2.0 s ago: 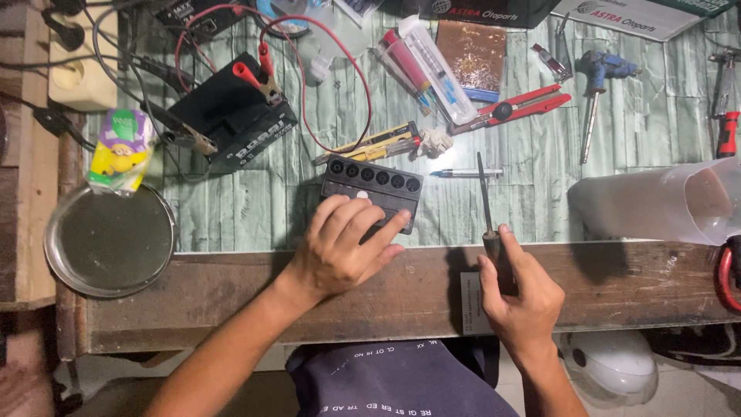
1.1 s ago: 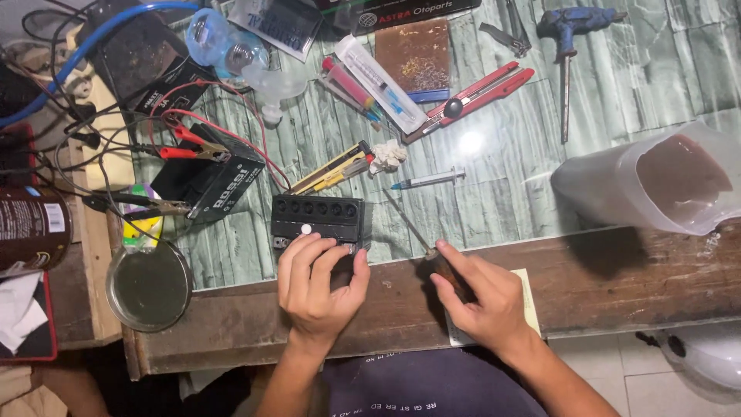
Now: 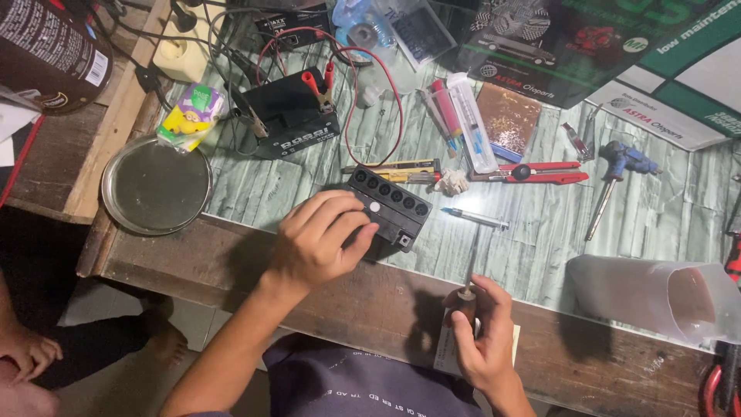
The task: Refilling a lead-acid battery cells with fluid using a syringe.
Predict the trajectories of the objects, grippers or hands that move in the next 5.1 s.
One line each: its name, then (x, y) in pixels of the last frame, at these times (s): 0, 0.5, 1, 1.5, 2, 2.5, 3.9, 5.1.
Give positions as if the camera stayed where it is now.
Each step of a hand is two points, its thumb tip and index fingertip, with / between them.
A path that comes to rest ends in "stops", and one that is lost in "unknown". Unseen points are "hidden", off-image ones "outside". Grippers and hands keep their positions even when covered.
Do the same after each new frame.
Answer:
metal file with wooden handle: (467, 290) (413, 240) (425, 248) (436, 259) (421, 251) (431, 262) (430, 240) (442, 268)
left hand: (373, 221)/(360, 215) (390, 250)/(391, 186) (391, 251)/(386, 172) (393, 249)/(387, 172) (393, 248)/(388, 175) (394, 251)/(388, 177) (402, 247)/(382, 176) (405, 244)/(384, 173)
right hand: (458, 313)/(477, 278) (416, 269)/(412, 226) (438, 270)/(426, 241) (438, 280)/(430, 252) (431, 280)/(420, 249) (435, 284)/(428, 256) (432, 268)/(428, 237) (439, 291)/(438, 264)

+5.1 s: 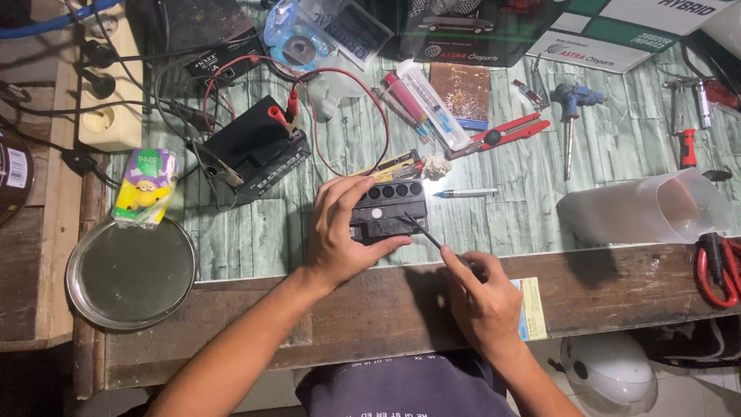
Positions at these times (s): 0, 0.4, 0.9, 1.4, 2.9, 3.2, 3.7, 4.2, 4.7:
small black battery with six open cells: (386, 211) (387, 210) (385, 207) (389, 210) (404, 227) stops
metal file with wooden handle: (447, 251) (483, 221) (435, 225) (448, 244) (433, 233) (429, 240) (429, 234) (431, 250) (505, 206)
left hand: (407, 242)/(368, 181) (406, 241)/(367, 179) (404, 238)/(365, 177) (388, 240)/(376, 183) (408, 258)/(422, 221) stops
right hand: (451, 273)/(444, 249) (480, 247)/(484, 220) (439, 250)/(434, 224) (447, 263)/(453, 227) (421, 274)/(444, 219) (411, 283)/(446, 225) (416, 276)/(442, 221) (434, 300)/(444, 234) (489, 238)/(518, 197)

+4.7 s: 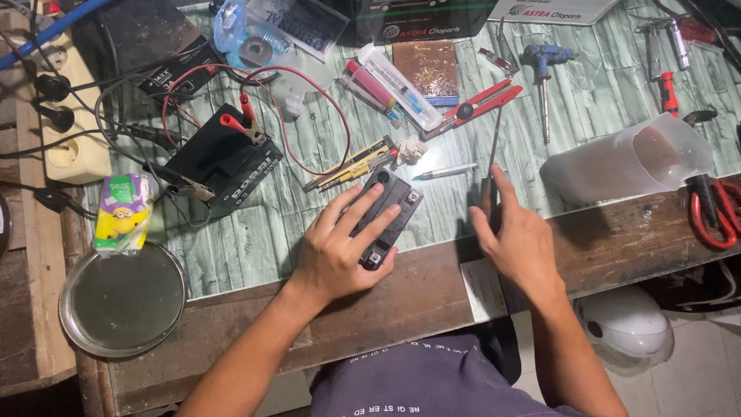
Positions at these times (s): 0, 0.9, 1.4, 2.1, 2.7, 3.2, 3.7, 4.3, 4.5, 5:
small black battery with six open cells: (381, 218) (384, 223) (414, 263) (415, 270) (406, 263) (408, 262) (433, 266) (431, 267) (430, 266) (416, 263)
metal file with wooden handle: (490, 176) (514, 166) (528, 160) stops
clear syringe with blue needle hub: (445, 171) (484, 170) (509, 212) (467, 232) (437, 242) (431, 252) (433, 250) (437, 243) (437, 242) (422, 245)
left hand: (390, 247)/(396, 207) (392, 255)/(355, 198) (397, 287)/(396, 215) (402, 302)/(400, 215) (417, 283)/(415, 225) (424, 263)/(415, 242) (415, 257)/(415, 245) (417, 255)/(417, 246) (419, 255)/(414, 249) (428, 270)/(416, 235)
right hand: (474, 213)/(499, 166) (495, 179)/(502, 166) (530, 207)/(526, 191) (459, 235)/(468, 208) (426, 248)/(426, 220) (423, 276)/(415, 233) (432, 275)/(416, 250) (454, 269)/(429, 248) (457, 268)/(433, 249) (457, 281)/(412, 217)

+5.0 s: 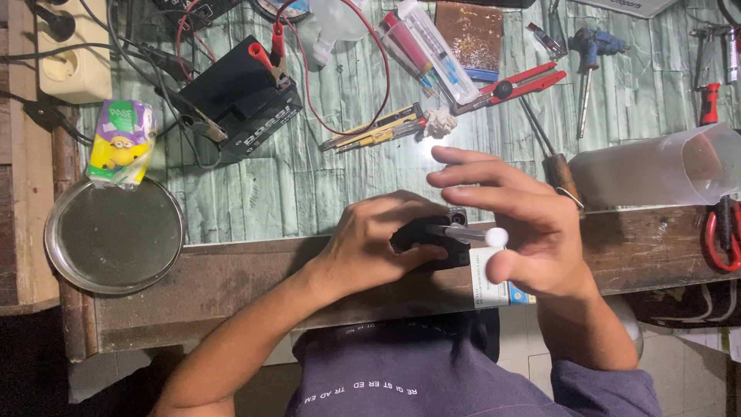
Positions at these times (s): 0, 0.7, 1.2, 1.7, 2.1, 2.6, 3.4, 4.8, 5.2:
clear syringe with blue needle hub: (467, 234) (467, 234) (467, 234) (452, 225) (455, 230) (464, 226) (460, 225) stops
left hand: (441, 252)/(436, 213) (295, 149)/(340, 142) (391, 191)/(399, 181) (437, 244)/(435, 217) (436, 240)/(438, 221) (437, 236)/(437, 222) (433, 236)/(433, 222) stops
right hand: (496, 278)/(449, 198) (700, 217)/(619, 179) (516, 225)/(504, 186) (447, 232)/(450, 210) (445, 248)/(450, 217) (454, 243)/(457, 220) (464, 242)/(469, 218) (468, 249)/(472, 220) (470, 247)/(472, 221)

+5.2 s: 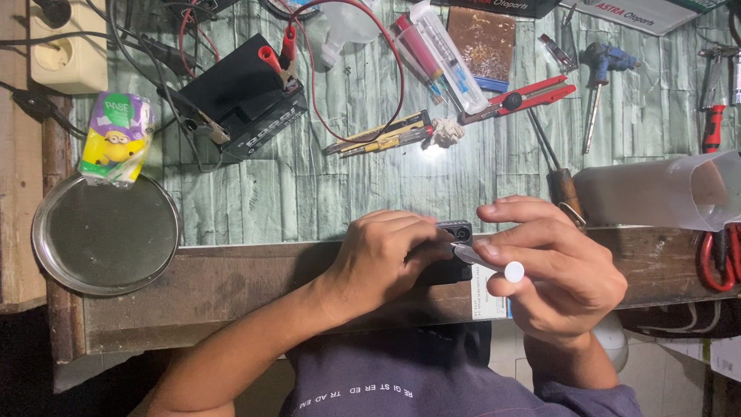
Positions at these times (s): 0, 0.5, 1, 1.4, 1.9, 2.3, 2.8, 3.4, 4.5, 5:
clear syringe with blue needle hub: (484, 261) (484, 259) (485, 259) (588, 262) outside outside outside outside outside outside
left hand: (442, 253)/(437, 240) (441, 253)/(438, 237) (439, 254)/(439, 237) (394, 208)/(418, 199) (385, 177)/(407, 190) (383, 175)/(406, 188) (389, 176)/(409, 188) (387, 173)/(408, 186) (380, 167)/(398, 177) (378, 167)/(397, 176)
right hand: (488, 274)/(489, 246) (488, 275)/(491, 246) (457, 277)/(468, 230) (569, 278)/(532, 245) outside outside outside outside outside outside

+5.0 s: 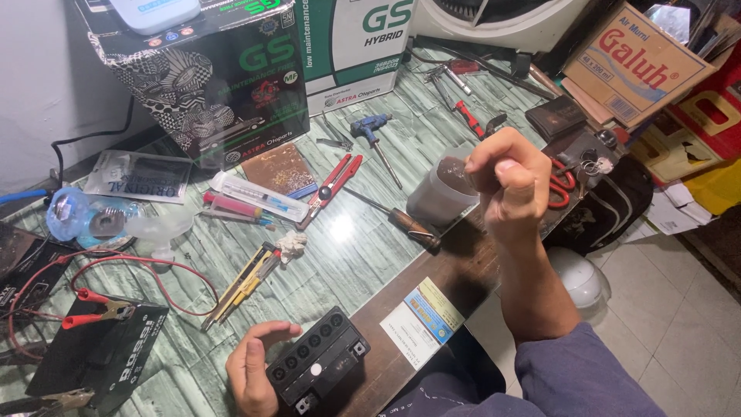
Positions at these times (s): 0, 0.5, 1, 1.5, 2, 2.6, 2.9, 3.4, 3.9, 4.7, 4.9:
clear syringe with blue needle hub: (491, 171) (487, 167) (402, 244) (316, 322) (322, 325) (350, 273) (335, 301) (315, 317) (294, 339) (293, 340) (283, 363)
left hand: (252, 338)/(284, 327) (249, 336)/(282, 325) (246, 325)/(281, 313) (245, 332)/(291, 315) (254, 389)/(287, 336) (239, 382)/(266, 347) (239, 385)/(269, 352) (241, 379)/(270, 349) (242, 370)/(271, 348) (250, 365)/(274, 347) (259, 371)/(271, 343)
right hand: (509, 161)/(480, 166) (498, 164)/(479, 165) (328, 225)/(300, 221) (317, 327)/(297, 335) (318, 331)/(310, 335) (349, 293)/(348, 260) (330, 320)/(328, 286) (307, 335)/(295, 311) (285, 356)/(273, 334) (289, 358)/(283, 343) (291, 391)/(259, 331)

